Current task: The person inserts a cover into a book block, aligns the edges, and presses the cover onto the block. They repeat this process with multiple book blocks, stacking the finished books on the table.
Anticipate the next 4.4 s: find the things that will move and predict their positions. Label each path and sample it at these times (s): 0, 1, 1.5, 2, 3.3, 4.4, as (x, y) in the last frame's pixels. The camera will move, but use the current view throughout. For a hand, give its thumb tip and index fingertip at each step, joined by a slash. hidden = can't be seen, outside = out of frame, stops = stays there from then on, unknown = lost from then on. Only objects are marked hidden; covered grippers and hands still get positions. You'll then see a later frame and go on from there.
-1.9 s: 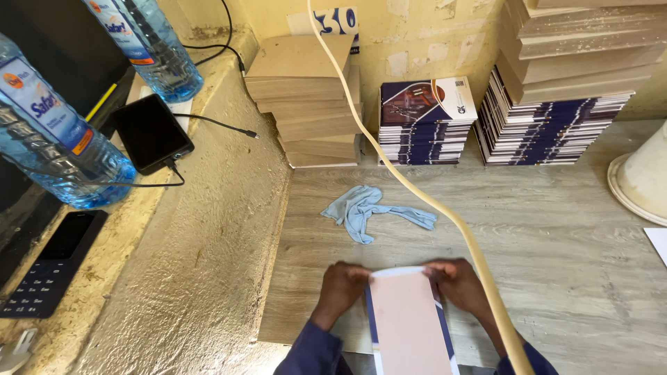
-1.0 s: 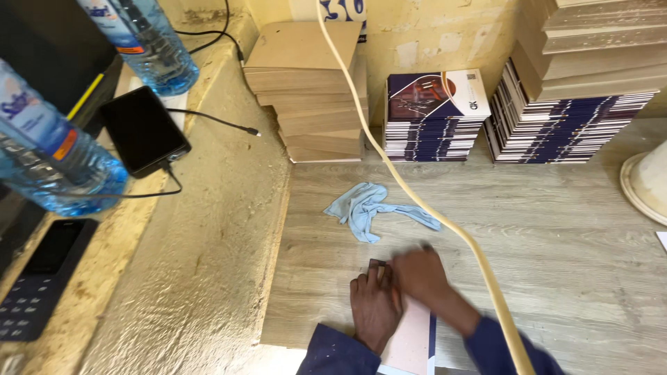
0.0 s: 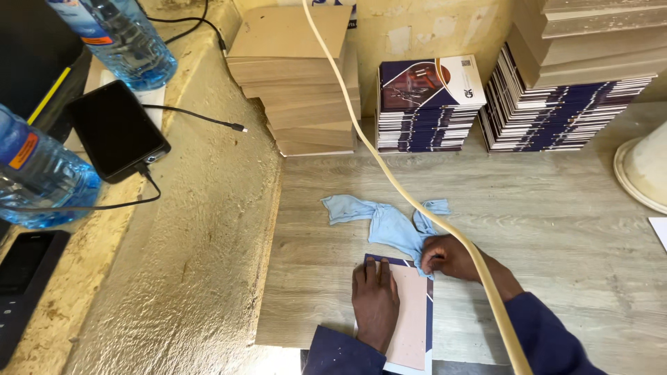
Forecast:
book cover board with navy and white edges: (400, 312) (411, 316) (426, 327) hidden (431, 78) (431, 78)
light blue cloth: (394, 225) (368, 215) (368, 215) (368, 215) (368, 215) (608, 297)
left hand: (393, 282)/(387, 267) (367, 327)/(370, 294) (384, 369)/(371, 371) (362, 332)/(359, 339) (350, 308)/(348, 313) (290, 306)/(284, 300)

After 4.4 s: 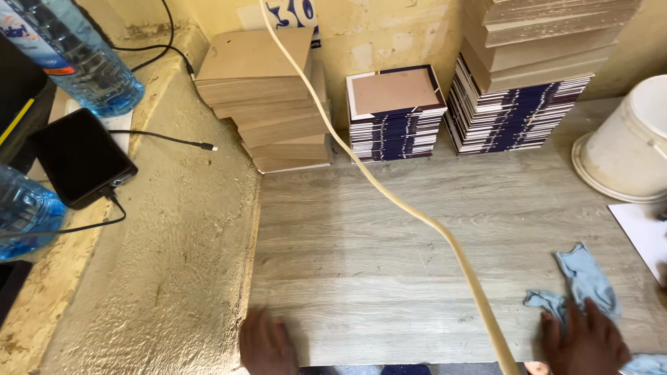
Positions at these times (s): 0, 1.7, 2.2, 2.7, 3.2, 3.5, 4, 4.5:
book cover board with navy and white edges: hidden hidden hidden hidden (577, 244) (577, 244) (566, 251) (567, 252)
light blue cloth: (582, 286) hidden (485, 221) (346, 287) (330, 254) (375, 250) stops
left hand: (274, 327)/(268, 321) (284, 322)/(278, 313) (288, 322)/(281, 314) (373, 353)/(359, 320) (330, 281)/(307, 264) (436, 302)/(427, 275) (572, 337)/(548, 306) (570, 336)/(549, 307)
right hand: (542, 321)/(566, 305) (350, 312)/(360, 295) (488, 264)/(501, 236) (377, 365)/(363, 345) (514, 359)/(498, 340) (578, 352)/(561, 340) (593, 282)/(603, 302) (607, 282)/(621, 298)

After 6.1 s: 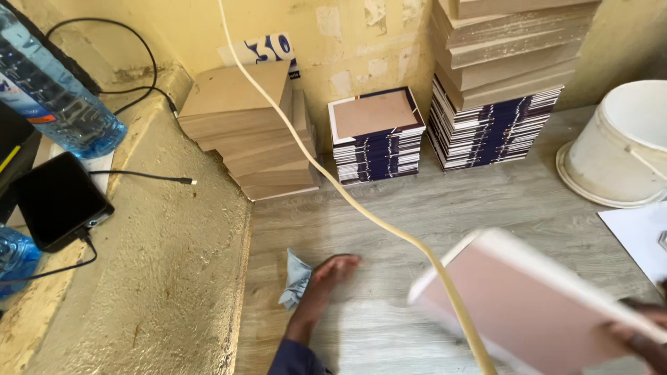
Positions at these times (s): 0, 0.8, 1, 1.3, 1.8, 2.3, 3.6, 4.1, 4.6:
book cover board with navy and white edges: (537, 318) (383, 335) (386, 337) (381, 337) (381, 334) (361, 336) (366, 339) (362, 351) outside
light blue cloth: (297, 279) (297, 279) (297, 279) (297, 279) (297, 279) (262, 271) (318, 285) (379, 201) (379, 201)
left hand: (348, 275)/(357, 271) (349, 317)/(341, 300) (352, 313)/(345, 297) (370, 321)/(367, 303) (375, 319)/(373, 294) (376, 321)/(367, 296) (386, 326)/(378, 310) unknown
right hand: (620, 339)/(615, 333) (413, 286)/(418, 293) (387, 302)/(399, 282) (378, 323)/(383, 308) (393, 328)/(399, 293) (337, 286)/(324, 283) (346, 291)/(337, 296) (414, 299)/(414, 299) outside/(400, 321)

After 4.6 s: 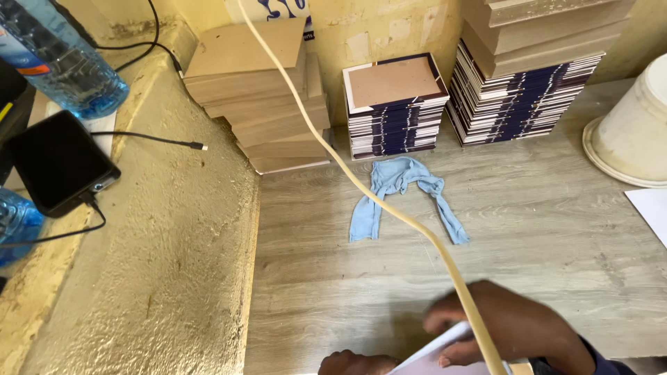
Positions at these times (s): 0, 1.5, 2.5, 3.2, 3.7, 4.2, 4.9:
book cover board with navy and white edges: (443, 361) (391, 297) (394, 296) (391, 301) (391, 309) (409, 321) (402, 336)
light blue cloth: (401, 180) (401, 180) (401, 201) (377, 213) (421, 205) stops
right hand: (440, 361)/(425, 302) (392, 293)/(395, 275) (393, 268)/(391, 272) (364, 266)/(363, 273) (424, 275)/(415, 265) (435, 280)/(419, 279) (424, 292)/(416, 287)

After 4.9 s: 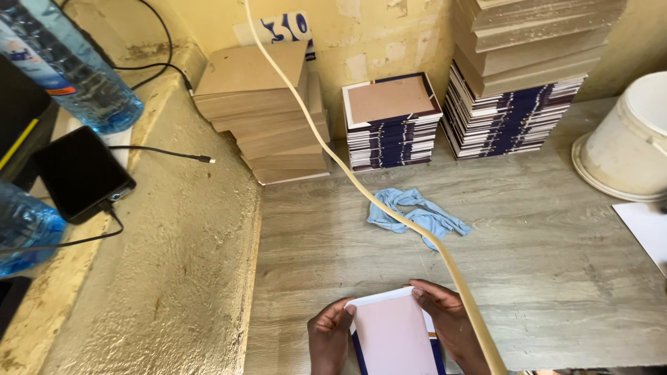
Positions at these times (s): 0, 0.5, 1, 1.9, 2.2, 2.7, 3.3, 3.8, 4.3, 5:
book cover board with navy and white edges: (396, 342) (388, 340) (389, 341) (402, 336) (395, 329) (401, 331) (388, 316) (389, 313) (390, 314) (380, 323)
left hand: (351, 312)/(356, 305) (349, 318)/(349, 314) (347, 315)/(347, 311) (356, 316)/(356, 306) (350, 300)/(347, 292) (355, 302)/(362, 304) (353, 269)/(357, 268) (351, 276)/(353, 266) (354, 283)/(359, 283) (373, 300)/(365, 273)
right hand: (417, 298)/(410, 294) (412, 301)/(414, 298) (411, 297)/(411, 293) (425, 293)/(424, 293) (429, 290)/(427, 290) (441, 294)/(443, 288) (400, 268)/(400, 262) (387, 287)/(392, 259) (385, 290)/(398, 270) (422, 253)/(420, 250)

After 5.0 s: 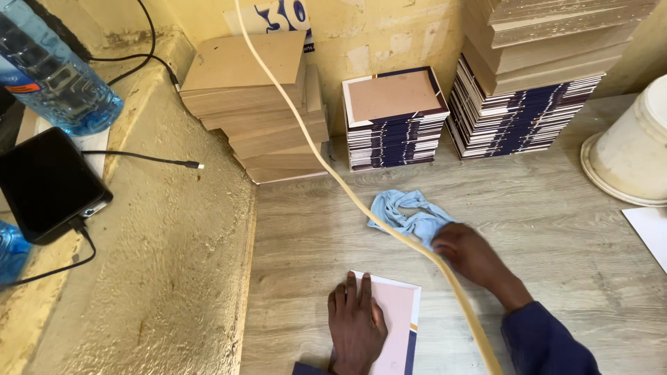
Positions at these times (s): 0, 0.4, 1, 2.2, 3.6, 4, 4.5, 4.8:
book cover board with navy and white edges: (382, 333) (381, 335) (376, 335) (377, 344) (395, 348) (400, 347) (401, 343) (390, 345)
light blue cloth: (412, 217) (388, 238) (379, 235) (354, 221) stops
right hand: (427, 259)/(424, 256) (408, 284)/(411, 294) (399, 283)/(393, 293) (435, 309)/(435, 325) (417, 312)/(414, 308) (424, 307)/(426, 308) (427, 307)/(429, 303) (434, 310)/(427, 318)

